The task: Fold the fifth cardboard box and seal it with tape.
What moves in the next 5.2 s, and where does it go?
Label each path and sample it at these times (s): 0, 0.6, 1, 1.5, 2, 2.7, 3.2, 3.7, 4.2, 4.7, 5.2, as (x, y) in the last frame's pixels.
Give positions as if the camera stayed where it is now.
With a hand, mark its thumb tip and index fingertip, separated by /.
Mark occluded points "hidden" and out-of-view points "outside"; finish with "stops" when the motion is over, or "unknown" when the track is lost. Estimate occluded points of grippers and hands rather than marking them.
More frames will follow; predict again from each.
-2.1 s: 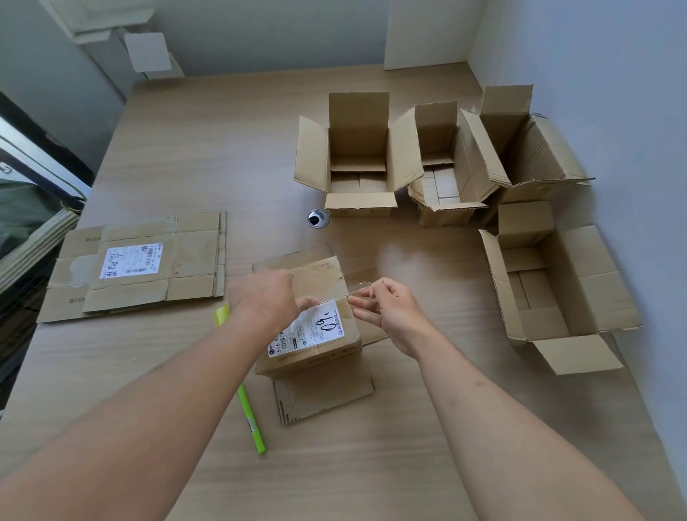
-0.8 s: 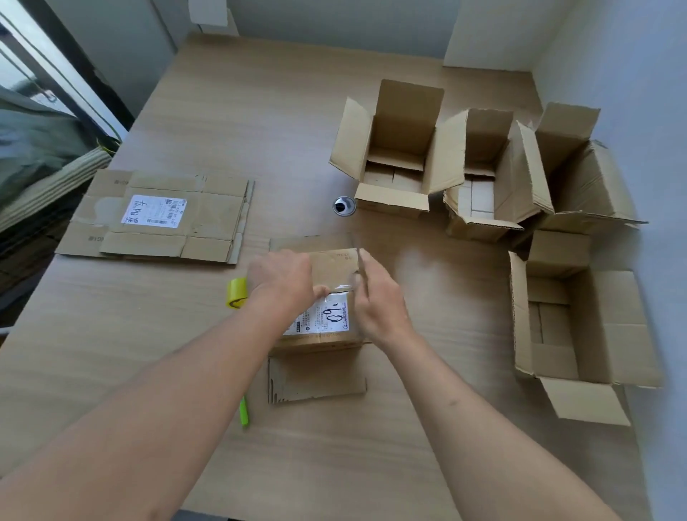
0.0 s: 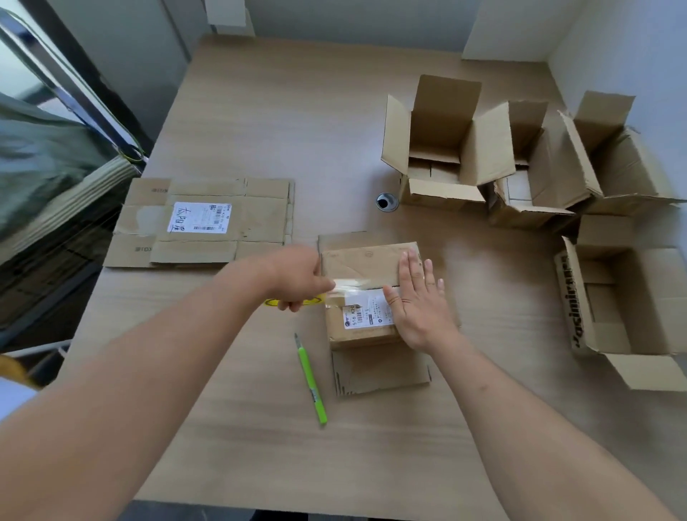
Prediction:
cardboard box with white label marked 09: (374, 299) (371, 297) (365, 296) (360, 296) (367, 295) stops
roll of clear tape with yellow core: (292, 300) (297, 297) (296, 305) (298, 303) (270, 310) (271, 301) (265, 318) (274, 312) (274, 317) (270, 316) (276, 300)
green utility knife: (310, 380) (310, 380) (310, 380) (310, 380) (310, 380) (310, 380) (310, 380) (310, 380) (314, 366) (319, 345) (324, 326)
left hand: (327, 281)/(304, 295) (304, 288)/(293, 296) (309, 300)/(313, 293) (313, 301)/(309, 298) (306, 291)/(266, 306) (280, 294)/(278, 298) (290, 299)/(287, 303) (286, 297)/(282, 303) (284, 301)/(280, 308) (289, 301)/(278, 306) (297, 298)/(286, 304)
right hand: (388, 285)/(406, 255) (384, 288)/(406, 254) (364, 286)/(396, 253) (312, 294)/(392, 250) (320, 285)/(403, 250) (325, 283)/(393, 251) (327, 285)/(365, 250) (313, 323)/(316, 336) (308, 371)/(321, 368) (308, 354)/(318, 355) (314, 328)/(324, 329)

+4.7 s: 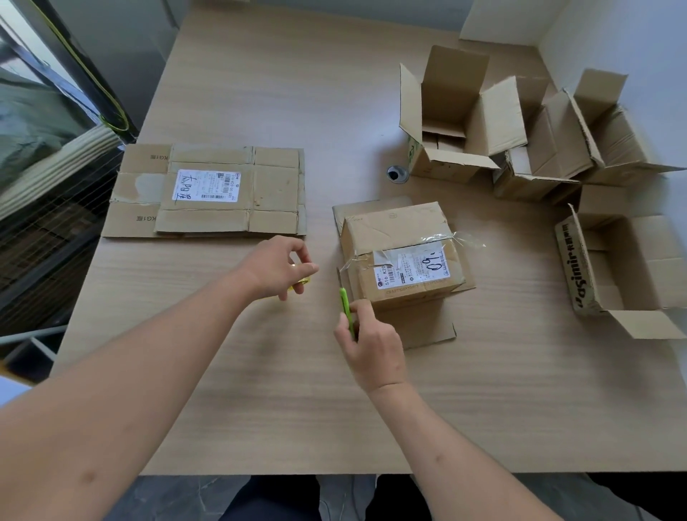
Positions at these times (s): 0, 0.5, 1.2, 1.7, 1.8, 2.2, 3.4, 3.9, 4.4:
cardboard box with white label marked 09: (403, 260) (403, 260) (403, 260) (403, 247) (403, 246) (407, 252) (444, 276) stops
roll of clear tape with yellow core: (298, 279) (306, 262) (290, 249) (297, 239) (299, 241) (305, 243) (396, 334) (410, 342) (397, 328)
green utility knife: (347, 309) (346, 293) (327, 319) (329, 351) stops
left hand: (317, 264)/(306, 269) (327, 260)/(317, 266) (312, 246)/(305, 252) (316, 233)/(308, 241) (318, 236)/(309, 242) (323, 236)/(314, 242) (419, 323)/(408, 321) (422, 336)/(434, 332) (413, 331)/(406, 319)
right hand: (342, 314)/(349, 316) (343, 291)/(351, 293) (328, 323)/(340, 324) (349, 244)/(366, 242) (354, 242)/(378, 234) (357, 250)/(390, 230) (435, 320)/(426, 316) (458, 329)/(455, 333) (474, 322)/(477, 333)

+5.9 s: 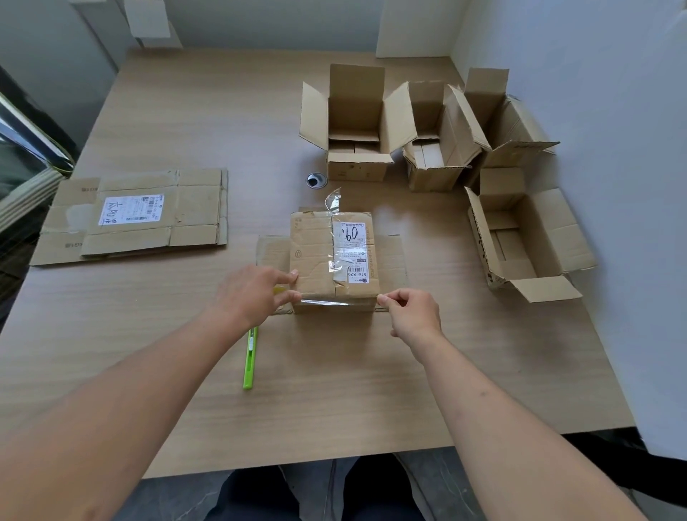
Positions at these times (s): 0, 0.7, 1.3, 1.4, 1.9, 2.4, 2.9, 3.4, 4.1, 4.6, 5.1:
cardboard box with white label marked 09: (334, 261) (333, 256) (330, 255) (330, 255) (330, 252) (329, 252) (328, 253) stops
roll of clear tape with yellow core: (279, 290) (283, 290) (283, 292) (282, 293) (281, 296) (278, 298) (256, 298) (227, 301) (227, 290) (223, 285) (224, 285)
green utility knife: (250, 352) (250, 352) (250, 352) (250, 352) (250, 352) (250, 352) (250, 352) (250, 352) (250, 352) (257, 345) (288, 346)
left hand: (301, 289)/(297, 267) (306, 290)/(299, 268) (305, 289)/(299, 267) (305, 289)/(298, 268) (299, 299)/(299, 268) (286, 300)/(295, 265) (279, 298)/(272, 272) (244, 295)/(239, 293) (243, 290)/(238, 288) (239, 283)/(235, 282) (237, 285)/(242, 283)
right hand: (377, 296)/(379, 300) (382, 289)/(394, 288) (372, 278)/(370, 273) (370, 276)/(368, 273) (305, 294)/(325, 296) (305, 308)/(331, 292) (298, 297)/(331, 291) (291, 293)/(329, 290) (275, 295)/(296, 298) (249, 350)/(264, 347) (276, 345)/(291, 352)

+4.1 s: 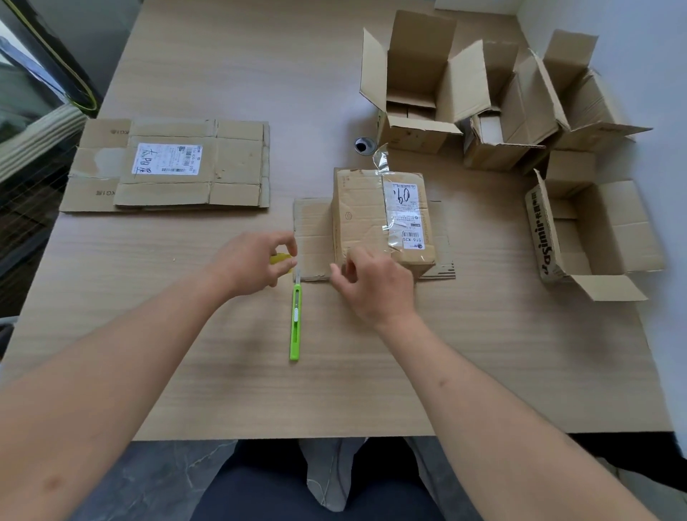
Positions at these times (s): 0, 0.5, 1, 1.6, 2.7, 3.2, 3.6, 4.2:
cardboard box with white label marked 09: (383, 226) (383, 226) (383, 226) (383, 226) (383, 226) (383, 222) (401, 219) (426, 230)
roll of clear tape with yellow core: (280, 259) (277, 253) (278, 253) (295, 263) (280, 249) (292, 236) (307, 237) (338, 235)
green utility knife: (295, 316) (300, 317) (338, 322) (329, 297) (309, 321) (315, 332) stops
left hand: (296, 260)/(291, 258) (293, 252)/(290, 251) (291, 255)/(296, 253) (312, 260)/(306, 265) (294, 247)/(294, 250) (306, 233)/(306, 236) (321, 234)/(321, 238) (350, 227)/(352, 230)
right hand: (333, 270)/(354, 274) (294, 322)/(309, 321) (328, 321)/(344, 329) (323, 293)/(334, 299) (298, 333)/(324, 321) (341, 255)/(348, 245) (368, 263)/(375, 211) (415, 281)/(411, 242)

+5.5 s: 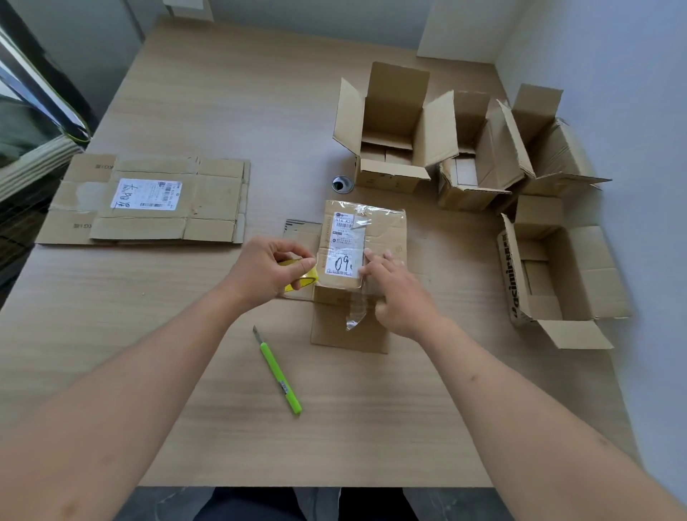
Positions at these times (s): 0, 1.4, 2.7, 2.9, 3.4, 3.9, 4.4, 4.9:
roll of clear tape with yellow core: (299, 274) (322, 324) (290, 289) (291, 287) (304, 281) (305, 281) stops
left hand: (314, 262)/(313, 263) (343, 313)/(343, 314) (316, 285)/(323, 256) (316, 284)/(324, 258) (326, 285)/(325, 257) stops
right hand: (384, 302)/(362, 276) (349, 315)/(355, 312) (406, 300)/(406, 304) (408, 299)/(405, 302) (416, 294)/(415, 296) (422, 289)/(417, 289) (412, 281)/(418, 274) (408, 275)/(419, 270)

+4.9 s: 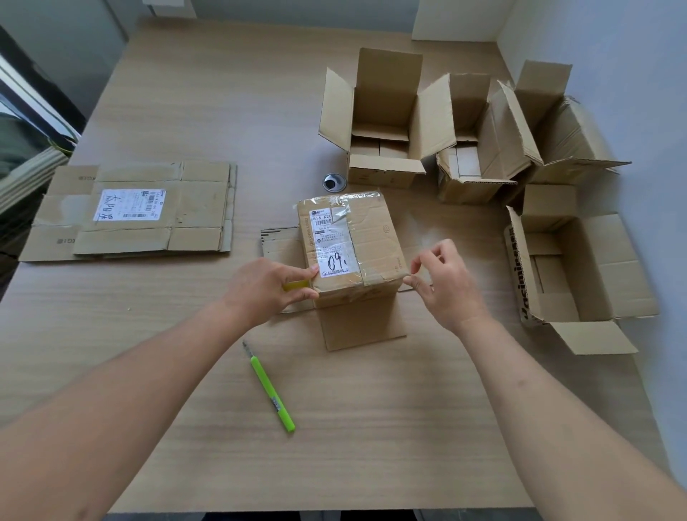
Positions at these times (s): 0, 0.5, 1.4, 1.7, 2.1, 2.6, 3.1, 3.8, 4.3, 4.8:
cardboard box with white label marked 09: (352, 250) (353, 254) (350, 250) (348, 250) (344, 249) (337, 253) stops
roll of clear tape with yellow core: (295, 286) (295, 290) (267, 291) (266, 291) (260, 291) (256, 291) (251, 290) (257, 287) (256, 277) (226, 277)
green utility knife: (269, 388) (269, 388) (269, 388) (269, 388) (269, 388) (269, 388) (304, 373) (289, 330) (287, 348) (266, 360)
left hand: (317, 291)/(315, 265) (314, 294)/(315, 267) (287, 294)/(268, 282) (290, 295)/(284, 277) (277, 286)/(273, 285) (272, 286)/(268, 285) (268, 285)/(264, 287) (272, 288)/(272, 288) (276, 283)/(274, 281) (241, 273)/(239, 274)
right hand: (405, 279)/(417, 274) (341, 302)/(366, 290) (309, 294)/(360, 287) (304, 291)/(355, 285) (303, 289)/(350, 281) (264, 377)/(289, 366) (301, 382)/(310, 375) (290, 339)/(300, 342) (292, 356)/(303, 350) (282, 327)/(289, 324)

